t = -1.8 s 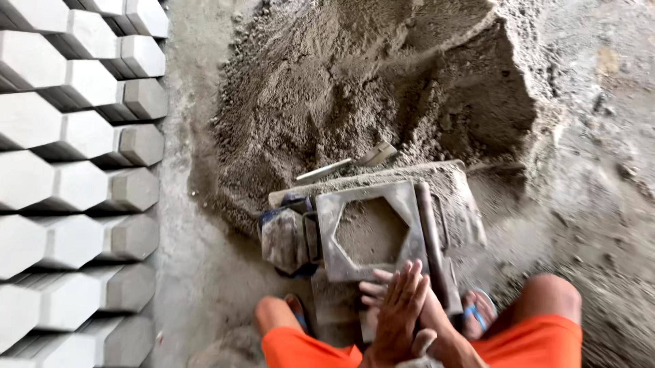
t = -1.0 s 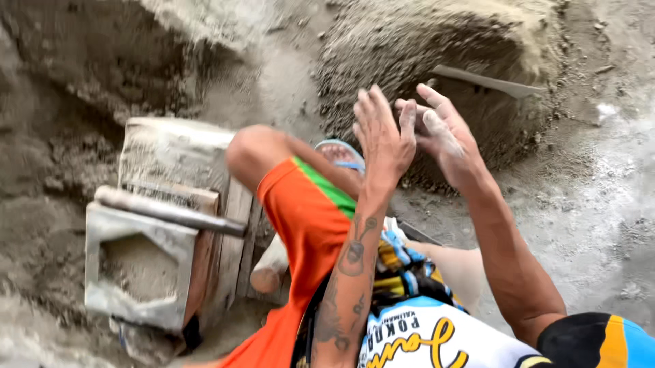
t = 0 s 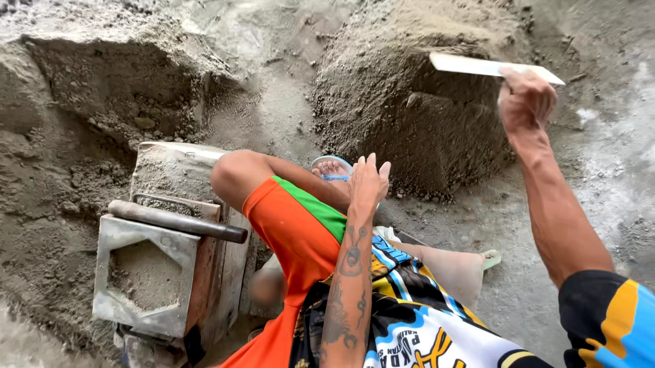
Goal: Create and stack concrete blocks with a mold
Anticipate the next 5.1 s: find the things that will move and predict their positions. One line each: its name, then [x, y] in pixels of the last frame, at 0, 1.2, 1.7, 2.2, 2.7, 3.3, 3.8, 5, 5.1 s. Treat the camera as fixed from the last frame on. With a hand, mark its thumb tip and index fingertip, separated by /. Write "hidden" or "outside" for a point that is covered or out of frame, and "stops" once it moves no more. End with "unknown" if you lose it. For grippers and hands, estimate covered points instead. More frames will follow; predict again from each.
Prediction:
flat metal scraper plate: [495, 68] [414, 196] [406, 203] [422, 178] [374, 91] [103, 249] [81, 238] [125, 290] [129, 283]
left hand: [387, 164]/[373, 155] [360, 164]/[353, 167] [363, 166]/[355, 168] [368, 149]/[363, 148] [183, 182]/[184, 164] [114, 291]/[98, 283] [111, 283]/[99, 280] [179, 281]/[110, 291] [180, 282]/[114, 279]
right hand: [512, 73]/[503, 70] [412, 198]/[408, 199] [404, 201]/[402, 203] [419, 188]/[418, 189] [378, 107]/[381, 99] [143, 245]/[128, 239] [123, 225]/[131, 222] [163, 265]/[170, 252] [168, 263]/[176, 245]

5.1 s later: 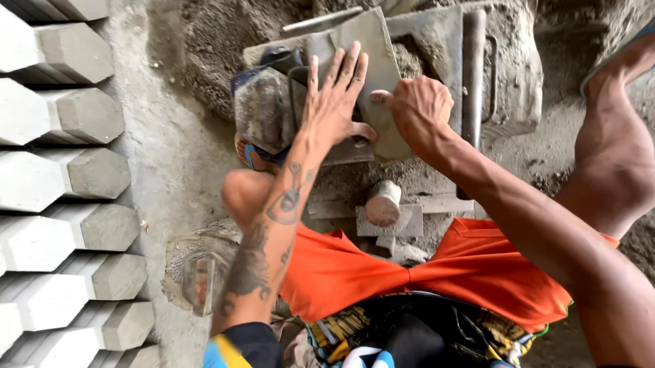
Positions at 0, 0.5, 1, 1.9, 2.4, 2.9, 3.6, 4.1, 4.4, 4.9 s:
flat metal scraper plate: [372, 84] [416, 81] [433, 75] [356, 91] [421, 90] [454, 81] [360, 104] [343, 111] [384, 71] [476, 86]
left hand: [379, 138]/[364, 55] [403, 130]/[410, 42] [349, 94]/[323, 47] [389, 141]/[329, 69] [405, 145]/[428, 47] [329, 101]/[287, 38] [296, 78]/[257, 31] [375, 156]/[322, 80] [390, 124]/[392, 24] [446, 131]/[448, 28]
right hand: [378, 99]/[411, 107] [414, 89]/[438, 111] [434, 80]/[446, 107] [363, 102]/[399, 102] [414, 104]/[439, 130] [463, 87]/[463, 103] [371, 120]/[381, 123] [355, 116]/[387, 118] [389, 78]/[417, 102] [488, 103]/[493, 118]

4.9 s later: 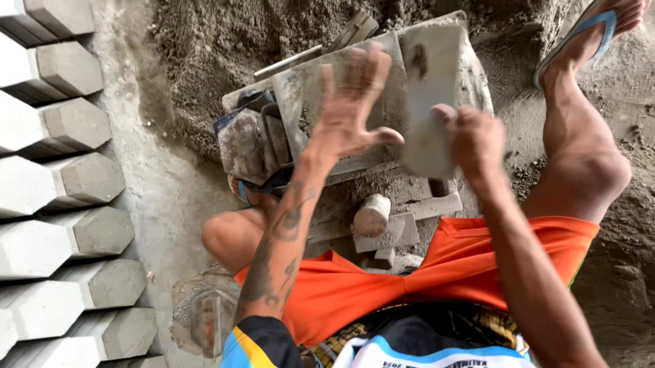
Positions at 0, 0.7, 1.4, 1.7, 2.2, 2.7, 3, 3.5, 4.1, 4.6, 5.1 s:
flat metal scraper plate: [430, 100] [346, 93] [332, 56] [337, 81] [320, 96] [303, 130] [303, 126] [347, 103] [407, 108] [419, 103] [351, 107]
left hand: [402, 142]/[383, 58] [284, 132]/[255, 90] [274, 147]/[222, 109] [260, 139]/[224, 110] [252, 133]/[222, 109] [251, 133]/[224, 109] [305, 152]/[247, 104] [360, 150]/[333, 76] [371, 146]/[337, 83] [287, 125]/[251, 88] [289, 118]/[258, 83]
right hand: [443, 113]/[452, 125] [353, 98]/[365, 120] [343, 53]/[346, 57] [366, 79]/[378, 90] [354, 113]/[362, 123] [322, 136]/[327, 153] [320, 132]/[328, 145] [359, 112]/[376, 133] [421, 116]/[423, 133] [435, 111]/[444, 137] [367, 115]/[371, 136]

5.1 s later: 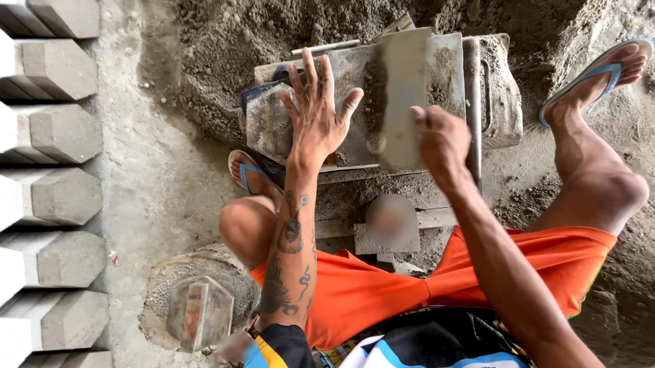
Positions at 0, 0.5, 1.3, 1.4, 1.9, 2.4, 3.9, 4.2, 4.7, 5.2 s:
flat metal scraper plate: [404, 98] [358, 112] [452, 107] [436, 81] [349, 123] [377, 104] outside outside [650, 315] [619, 313]
left hand: [354, 93]/[322, 52] [382, 154]/[348, 85] [361, 105]/[333, 64] [336, 99]/[306, 66] [301, 84]/[273, 48] [303, 82]/[277, 50] [382, 85]/[384, 99] [653, 188]/outside [587, 270]/[578, 260] [575, 249]/[562, 240]
right hand: [420, 108]/[419, 130] [367, 125]/[385, 134] [462, 119]/[459, 139] [440, 97]/[446, 119] [362, 131]/[373, 139] [396, 126]/[401, 126] [649, 178]/[650, 135] outside outside [595, 295]/[593, 297]

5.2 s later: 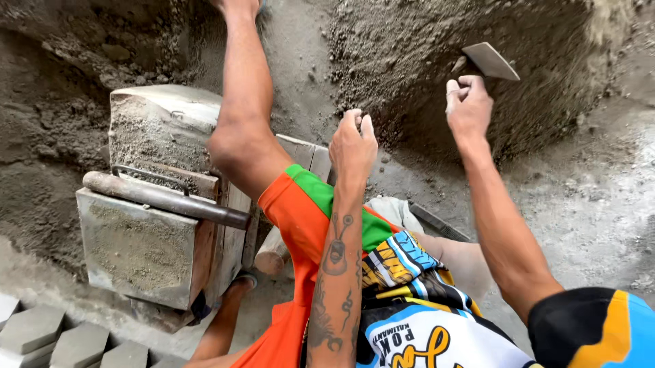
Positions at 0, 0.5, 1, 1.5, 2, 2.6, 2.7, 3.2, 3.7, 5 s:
left hand: [365, 117]/[360, 112] [370, 130]/[367, 126] [376, 134]/[372, 131] [381, 134]/[375, 132] [368, 124]/[362, 132] [377, 136]/[368, 136] [376, 135]/[368, 134] [372, 133]/[364, 134] [377, 135]/[368, 134] [378, 141]/[370, 142]
right hand: [455, 82]/[459, 81] [448, 78]/[448, 80] [465, 75]/[457, 79] [455, 82]/[446, 75] [446, 81]/[441, 80] [398, 169]/[402, 167] [402, 158]/[404, 157] [428, 120]/[421, 122] [393, 119]/[394, 108] [407, 129]/[412, 133]

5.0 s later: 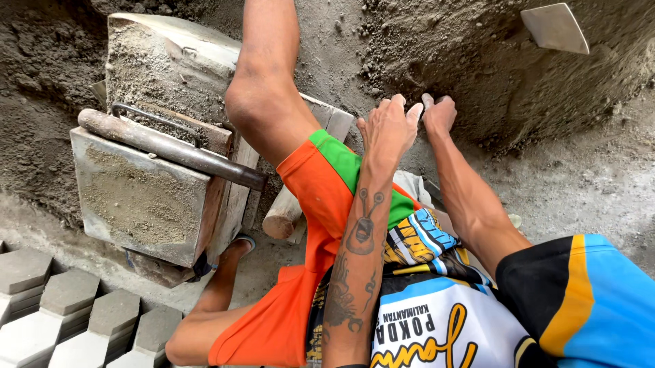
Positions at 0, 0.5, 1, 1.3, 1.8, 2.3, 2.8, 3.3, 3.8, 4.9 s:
hexagonal mold lid with handle: [160, 271] [160, 271] [160, 271] [160, 271] [160, 271] [160, 271] [160, 271] [160, 271] [155, 263] [135, 220]
left hand: [417, 104]/[404, 105] [418, 107]/[405, 105] [421, 109]/[408, 105] [420, 110]/[407, 106] [420, 107]/[407, 107] [519, 105]/[520, 80] [491, 97]/[501, 72] [92, 271]/[103, 248] [167, 257]/[163, 264] [164, 214]/[115, 222]
right hand: [432, 98]/[436, 103] [441, 105]/[437, 107] [462, 91]/[456, 90] [461, 83]/[457, 92] [490, 85]/[487, 74] [581, 77]/[517, 66] [509, 55]/[449, 71] [133, 254]/[134, 246] [143, 241]/[146, 247] [162, 217]/[127, 191]

